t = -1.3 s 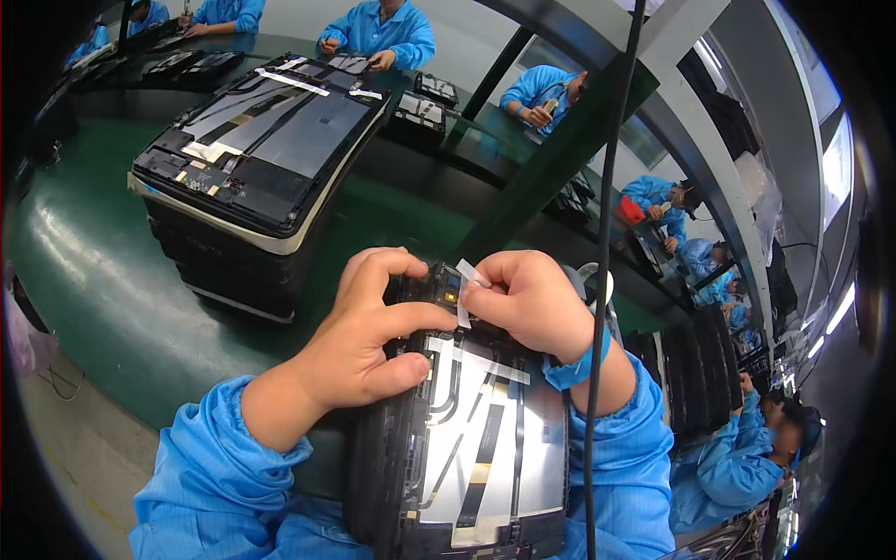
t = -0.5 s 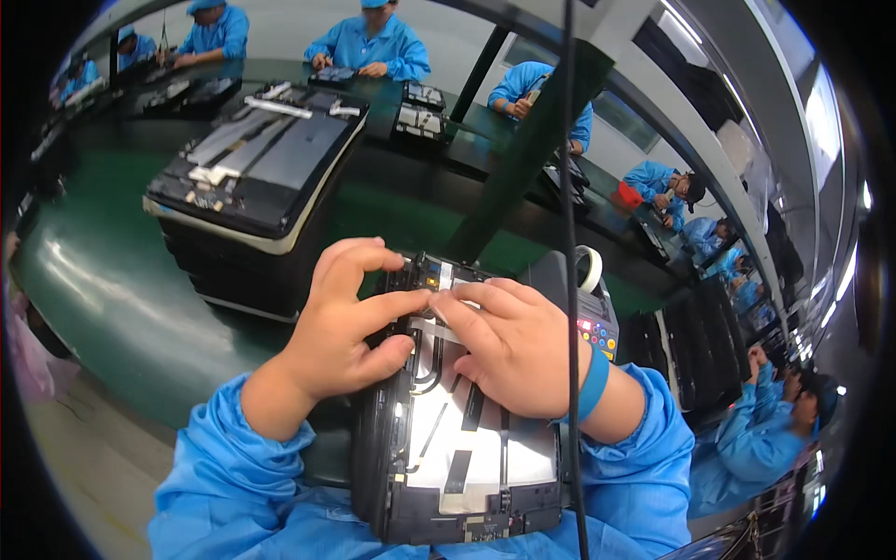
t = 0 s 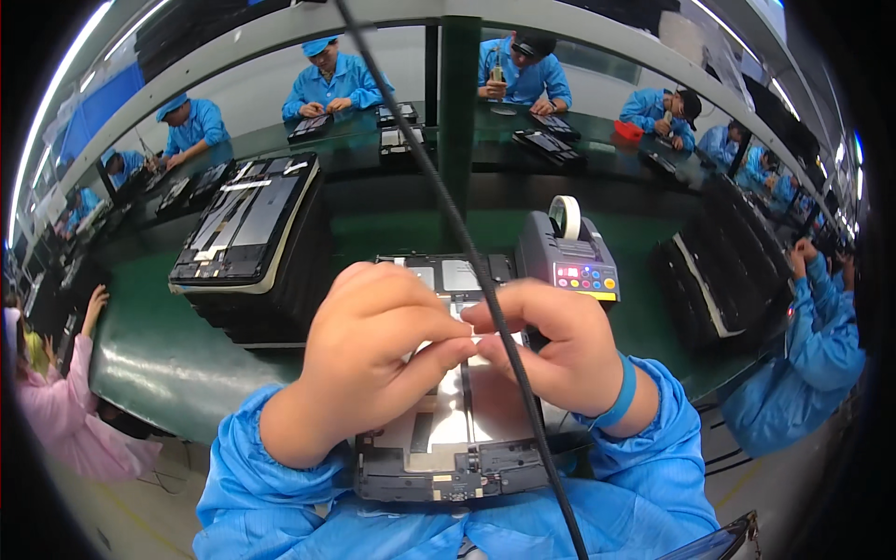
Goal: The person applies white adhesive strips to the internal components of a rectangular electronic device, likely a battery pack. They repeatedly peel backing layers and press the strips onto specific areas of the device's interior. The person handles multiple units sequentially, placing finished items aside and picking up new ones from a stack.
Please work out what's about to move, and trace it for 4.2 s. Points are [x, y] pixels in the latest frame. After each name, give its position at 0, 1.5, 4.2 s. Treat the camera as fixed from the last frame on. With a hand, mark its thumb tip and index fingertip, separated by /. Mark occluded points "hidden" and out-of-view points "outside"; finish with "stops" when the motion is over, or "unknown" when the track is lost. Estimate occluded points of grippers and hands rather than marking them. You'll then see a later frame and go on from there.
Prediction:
tall stack of black devices: [259, 273] [259, 273] [279, 269]
open black and silver device: [448, 381] [448, 381] [254, 189]
left hand: [465, 345]/[458, 331] [468, 327]/[482, 290] [262, 343]/[250, 318]
right hand: [480, 340]/[479, 293] [488, 291]/[479, 244] [376, 307]/[368, 306]

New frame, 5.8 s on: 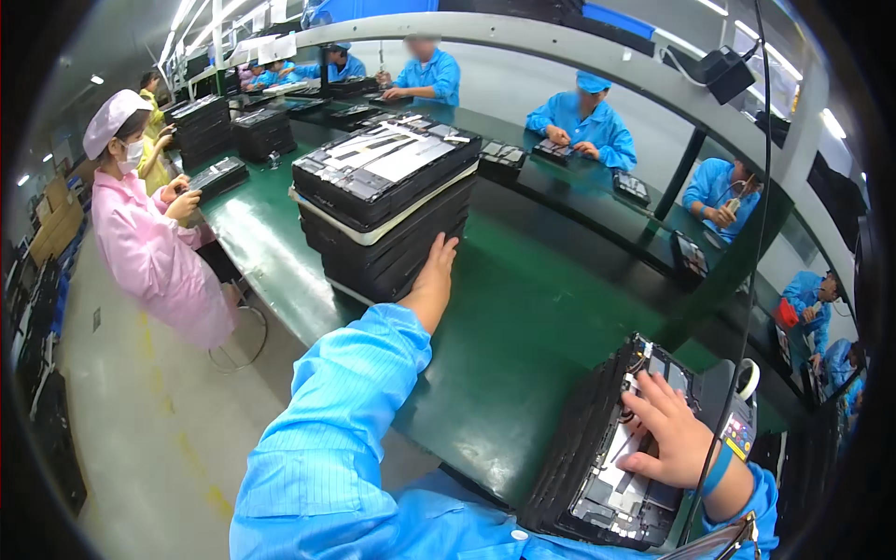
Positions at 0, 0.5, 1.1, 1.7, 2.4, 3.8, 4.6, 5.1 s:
tall stack of black devices: [389, 224] [363, 208] [320, 196] [331, 192] stops
open black and silver device: [388, 158] [354, 147] [307, 140] [326, 138] stops
open black and silver device: [637, 448] [637, 448] [637, 448] [637, 448] [666, 436] [660, 429] stops
white adhesive strip: hidden hidden hidden hidden [710, 440] [684, 468] [640, 311] [644, 318]
white adhesive strip: hidden hidden hidden hidden [713, 443] hidden [658, 325] [657, 313]
left hand: [441, 288]/[446, 266] [410, 262]/[414, 244] [350, 240]/[359, 225] [378, 273]/[384, 252] [613, 417]/[615, 396] [659, 465]/[666, 452] [633, 393]/[639, 366] [639, 394]/[634, 370]
right hand: [620, 471]/[630, 399] [650, 457]/[658, 394] [660, 439]/[667, 384] [646, 439]/[652, 387] [718, 453]/[706, 452] [675, 469]/[683, 457] [656, 364]/[653, 321] [651, 358]/[655, 327]

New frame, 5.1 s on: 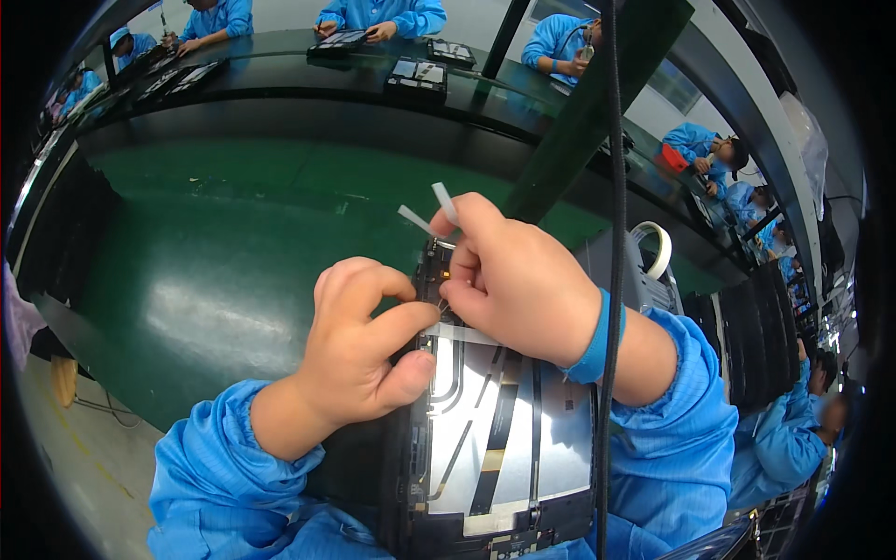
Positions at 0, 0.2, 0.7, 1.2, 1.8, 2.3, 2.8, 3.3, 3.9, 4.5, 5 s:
white adhesive strip: [416, 220] [443, 224] [455, 309] [469, 297] [470, 289] [464, 276] [464, 276] hidden hidden hidden hidden
white adhesive strip: [445, 203] [468, 201] [446, 255] [491, 236] [483, 242] [495, 297] [510, 469] [604, 364] [568, 226] [546, 270] [527, 305]
left hand: [437, 365]/[424, 316] [438, 361]/[433, 300] [440, 364]/[438, 305] [442, 363]/[442, 305] [450, 365]/[443, 305] [440, 359]/[444, 300] [503, 493]/[497, 476] [574, 368]/[579, 341] [532, 351]/[558, 319] [525, 342]/[552, 306] [541, 322]/[534, 298]
right hand: [456, 283]/[444, 230] [468, 286]/[464, 234] [458, 288]/[460, 269] [469, 271]/[478, 282] [467, 271]/[495, 269] [509, 331]/[464, 300] [526, 482]/[527, 453] [644, 392]/[641, 391] [572, 292]/[585, 249] [580, 283]/[580, 279] [554, 299]/[554, 299]

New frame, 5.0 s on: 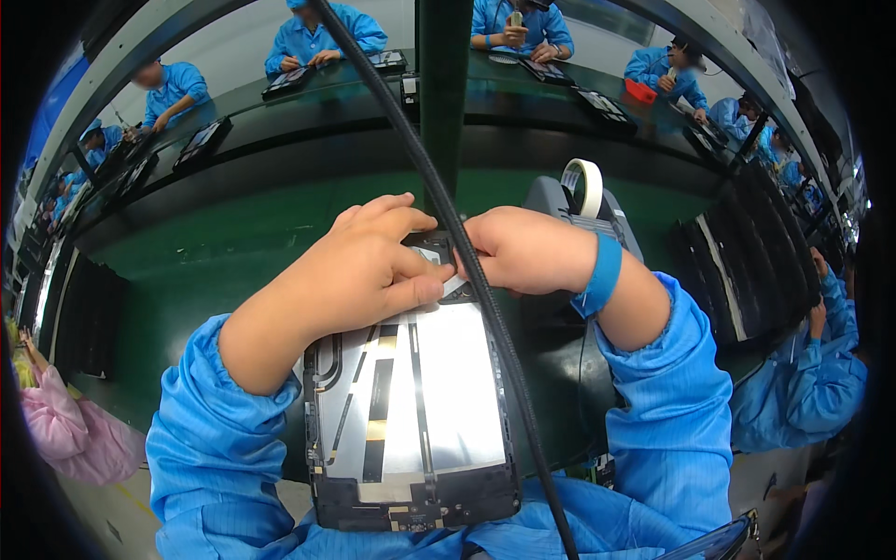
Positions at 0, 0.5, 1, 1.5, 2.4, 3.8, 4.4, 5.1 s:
open black and silver device: [409, 385] [409, 385] [407, 384] [304, 373] [259, 333] stops
white adhesive strip: hidden hidden [329, 284] [216, 273] [242, 284] stops
white adhesive strip: [454, 284] [455, 276] [456, 265] [322, 238] [297, 289] stops
white adhesive strip: hidden hidden [591, 319] [591, 319] [591, 319] [336, 280] [355, 274] [366, 317]
white adhesive strip: hidden hidden [600, 320] [600, 320] [600, 320] [338, 249] [368, 239] [384, 240]
left hand: [433, 299]/[431, 277] [441, 292]/[443, 248] [280, 395]/[321, 310] [224, 397]/[236, 332] [290, 405]/[276, 356] [323, 349]/[321, 331] [328, 346]/[329, 319] [328, 347]/[337, 323]
right hand: [460, 272]/[469, 271] [458, 265]/[477, 257] [478, 433]/[501, 339] [474, 457]/[502, 343] [477, 426]/[478, 424] [348, 297]/[341, 272] [359, 302]/[360, 270] [358, 294]/[360, 275]

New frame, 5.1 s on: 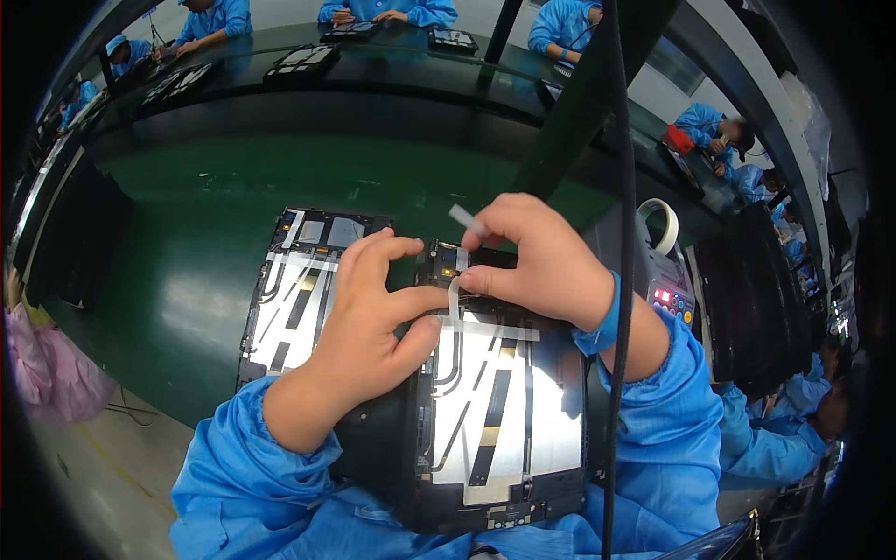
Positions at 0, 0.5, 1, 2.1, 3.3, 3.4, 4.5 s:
white adhesive strip: [455, 298] [463, 285] [457, 279] [532, 305] hidden hidden hidden
white adhesive strip: [468, 220] [467, 245] [471, 233] hidden [526, 219] [527, 220] [536, 225]
left hand: [417, 324]/[437, 300] [422, 321]/[443, 299] [415, 318]/[440, 295] [517, 458]/[504, 391] [528, 315]/[544, 295] [528, 316]/[544, 295] [522, 326]/[532, 305]
right hand: [468, 274]/[476, 254] [465, 274]/[477, 275] [473, 271]/[493, 260] [510, 417]/[521, 406] [553, 290]/[555, 245] [553, 292]/[553, 246] [557, 303]/[557, 247]

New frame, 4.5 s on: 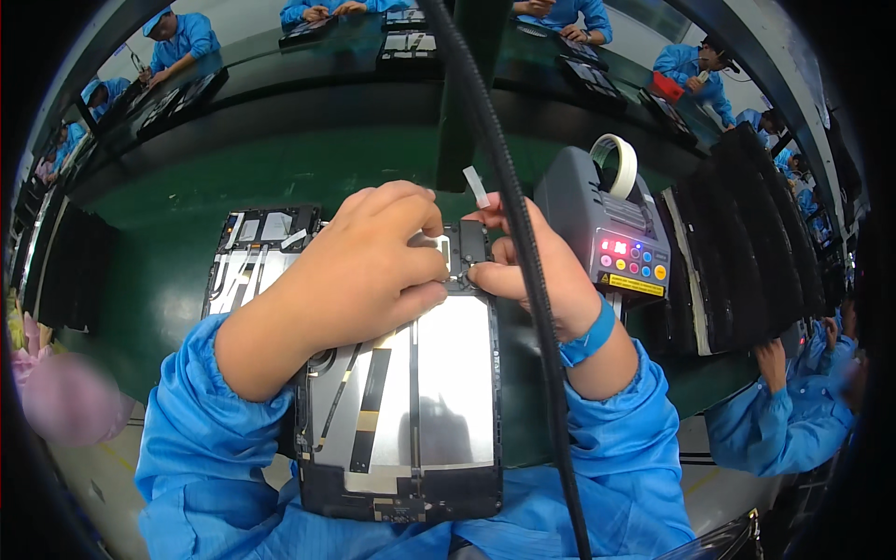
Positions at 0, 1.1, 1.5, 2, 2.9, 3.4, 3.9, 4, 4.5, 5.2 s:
white adhesive strip: [476, 186] [470, 192] [472, 193] [473, 197] [476, 202] [474, 199] [493, 194] [489, 193] [456, 278] hidden
left hand: [429, 299]/[434, 275] [423, 299]/[417, 278] [424, 299]/[422, 274] [424, 298]/[434, 274] [427, 292]/[435, 273] [433, 292]/[441, 269] [438, 302]/[458, 269] [435, 300]/[455, 265] [425, 288]/[446, 265] [446, 269]/[448, 252]
right hand: [473, 269]/[480, 206] [489, 280]/[486, 207] [488, 278]/[485, 209] [483, 281]/[485, 208] [495, 275]/[482, 206] [471, 260]/[480, 211] [484, 244]/[488, 209] [479, 250]/[483, 209] [471, 265]/[482, 264] [467, 261]/[485, 262]

